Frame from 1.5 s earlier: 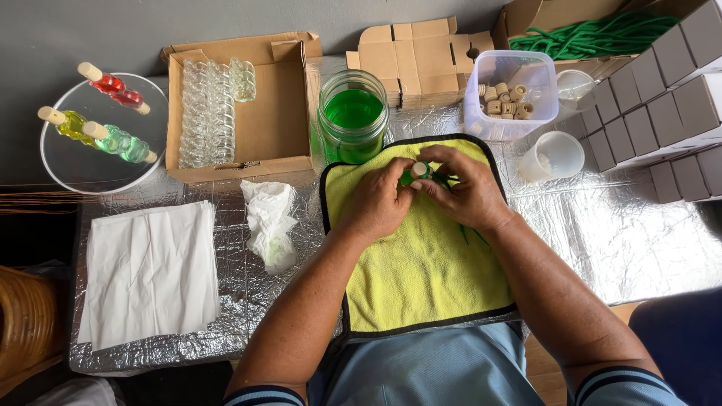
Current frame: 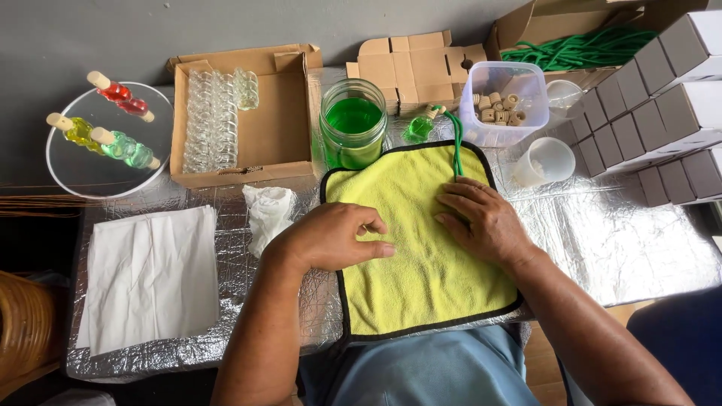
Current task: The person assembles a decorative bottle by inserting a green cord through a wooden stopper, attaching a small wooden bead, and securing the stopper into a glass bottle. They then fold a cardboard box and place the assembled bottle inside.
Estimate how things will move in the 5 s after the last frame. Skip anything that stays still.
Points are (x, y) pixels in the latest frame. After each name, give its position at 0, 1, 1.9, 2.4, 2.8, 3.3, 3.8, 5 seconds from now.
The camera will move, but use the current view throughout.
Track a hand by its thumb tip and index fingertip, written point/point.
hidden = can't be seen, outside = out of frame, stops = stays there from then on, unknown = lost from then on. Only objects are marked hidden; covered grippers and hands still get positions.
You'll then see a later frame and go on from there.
small brown and white folding cardboard box: (415, 68) (415, 68) (415, 68) (407, 64) (401, 44) (447, 77) (415, 213) (415, 215)
left hand: (388, 251)/(381, 235) (428, 152)/(437, 139) (347, 77)/(344, 59) (348, 83)/(346, 69) (348, 53)/(344, 44) (371, 64)/(363, 65) (386, 220)/(370, 168) (384, 217)/(379, 184)
right hand: (437, 214)/(437, 200) (461, 204)/(459, 200) (430, 115)/(425, 87) (428, 100)/(420, 84) (428, 37)/(443, 54) (525, 73)/(494, 64) (447, 222)/(447, 193) (444, 203)/(423, 194)

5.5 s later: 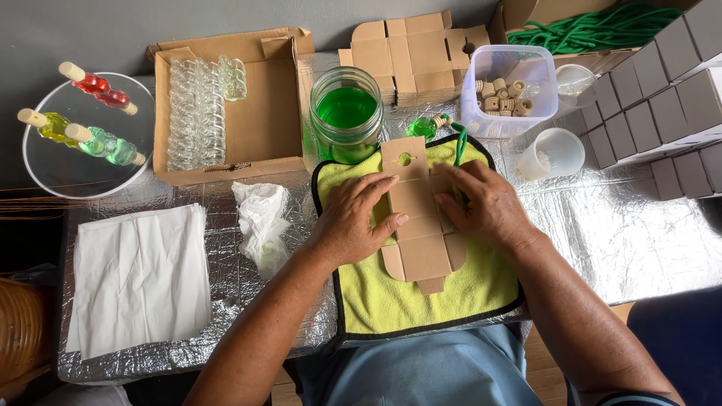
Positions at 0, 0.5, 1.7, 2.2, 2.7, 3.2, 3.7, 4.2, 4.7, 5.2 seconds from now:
left hand: (400, 216)/(397, 177) (401, 215)/(397, 179) (403, 217)/(400, 177) (402, 216)/(399, 176) (401, 216)/(394, 175) (402, 216)/(389, 167) (403, 217)/(392, 173) (395, 196)/(388, 180) (392, 184)/(391, 182) (392, 211)/(374, 209)
right hand: (443, 198)/(436, 168) (449, 184)/(441, 171) (433, 179)/(429, 129) (429, 178)/(420, 166) (433, 180)/(423, 153) (435, 178)/(423, 165) (430, 186)/(427, 174) (425, 184)/(422, 172) (420, 186)/(426, 178) (423, 188)/(411, 170)

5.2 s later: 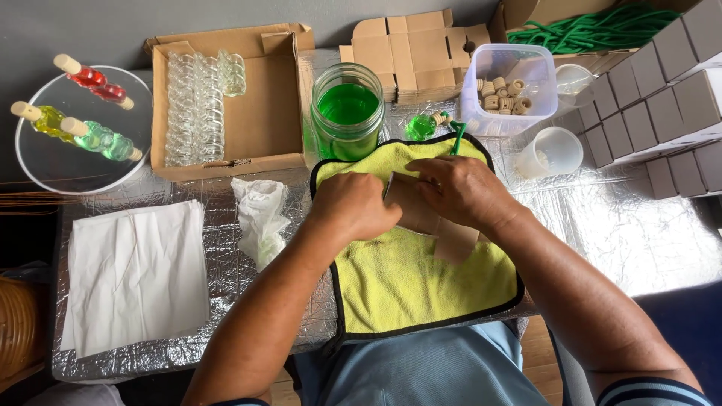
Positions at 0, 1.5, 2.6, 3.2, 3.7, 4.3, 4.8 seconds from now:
small brown and white folding cardboard box: (417, 208) (418, 207) (416, 208) (430, 217) (417, 232) (412, 218) (412, 222)
left hand: (392, 207)/(374, 206) (392, 194)/(389, 197) (391, 195)/(391, 198) (408, 214)/(383, 211) (407, 193)/(401, 194) (414, 186)/(424, 189) (424, 205)/(420, 208)
right hand: (423, 186)/(410, 167) (404, 195)/(400, 190) (405, 193)/(401, 196) (414, 186)/(410, 175) (450, 206)/(454, 204) (434, 237)/(429, 213) (434, 212)/(428, 205)

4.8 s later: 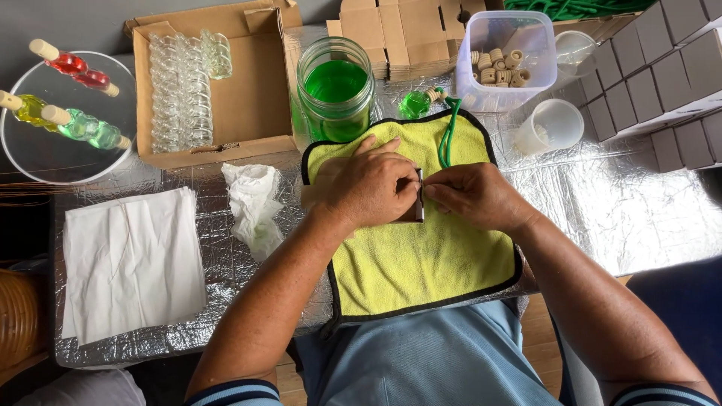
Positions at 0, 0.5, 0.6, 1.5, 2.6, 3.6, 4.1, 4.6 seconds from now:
small brown and white folding cardboard box: (406, 203) (410, 195) (411, 191) (415, 186) (409, 183) (420, 186) stops
left hand: (417, 185)/(413, 188) (411, 177)/(411, 177) (408, 171)/(408, 171) (407, 171)/(409, 174) (411, 181)/(394, 173) (389, 203)/(388, 180) (405, 195)/(403, 178) (403, 196)/(402, 177)
right hand: (428, 192)/(423, 185) (426, 176)/(419, 170) (427, 170)/(418, 166) (422, 165)/(423, 170) (419, 164)/(407, 151) (458, 215)/(445, 157) (453, 215)/(444, 158) (441, 190)/(431, 169)

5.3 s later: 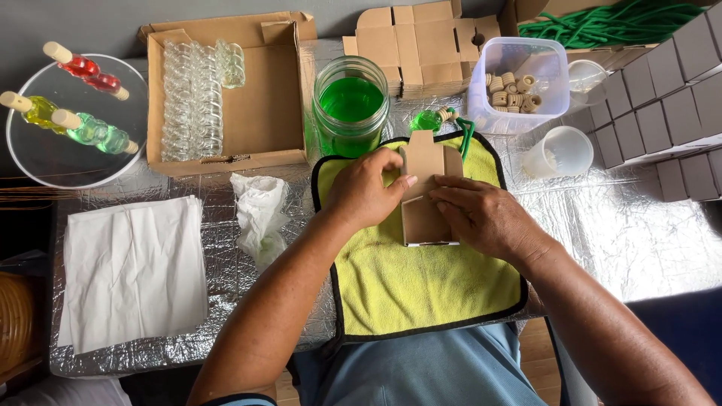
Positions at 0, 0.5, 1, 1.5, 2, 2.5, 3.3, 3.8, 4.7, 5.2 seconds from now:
small green bottle with wooden stopper and green cord: (428, 122) (428, 122) (428, 122) (428, 122) (428, 122) (428, 122) (428, 122) (428, 122) (428, 122) (414, 130)
left hand: (408, 181)/(401, 162) (411, 185)/(404, 145) (413, 193)/(402, 151) (411, 195)/(403, 137) (407, 200)/(406, 156) (415, 197)/(417, 163) (418, 194)/(418, 163) (421, 201)/(423, 170) (399, 233)/(418, 153) (394, 230)/(408, 183)
right hand: (440, 204)/(431, 194) (446, 195)/(443, 164) (437, 196)/(438, 119) (444, 205)/(444, 145) (432, 256)/(439, 215) (433, 252)/(432, 195) (435, 253)/(419, 200) (442, 249)/(426, 205) (484, 184)/(486, 177) (428, 116)/(415, 123)

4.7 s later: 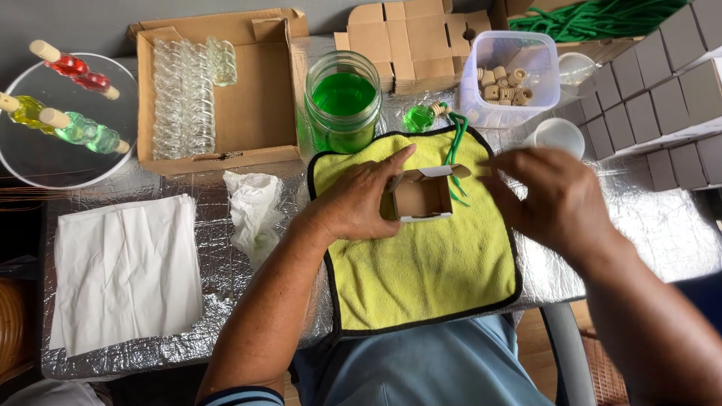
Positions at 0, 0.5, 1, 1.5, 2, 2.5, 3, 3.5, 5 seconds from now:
small green bottle with wooden stopper and green cord: (421, 117) (409, 125) (431, 117) (456, 195) (457, 192) (453, 199) (410, 187) stops
small brown and white folding cardboard box: (423, 195) (418, 197) (413, 197) (402, 178) (402, 177) (406, 180) stops
left hand: (396, 227)/(413, 146) (391, 224)/(404, 177) (386, 224)/(397, 183) (377, 208)/(383, 156) (380, 207)/(383, 156) (384, 211)/(389, 155) (386, 213)/(397, 153) stops
right hand: (479, 176)/(482, 168) (423, 111)/(410, 117) (438, 124)/(408, 96) (472, 218)/(439, 210) (451, 207)/(459, 175) (451, 215)/(448, 178) (415, 196)/(399, 174) (442, 195)/(446, 186) (464, 194)/(431, 184)

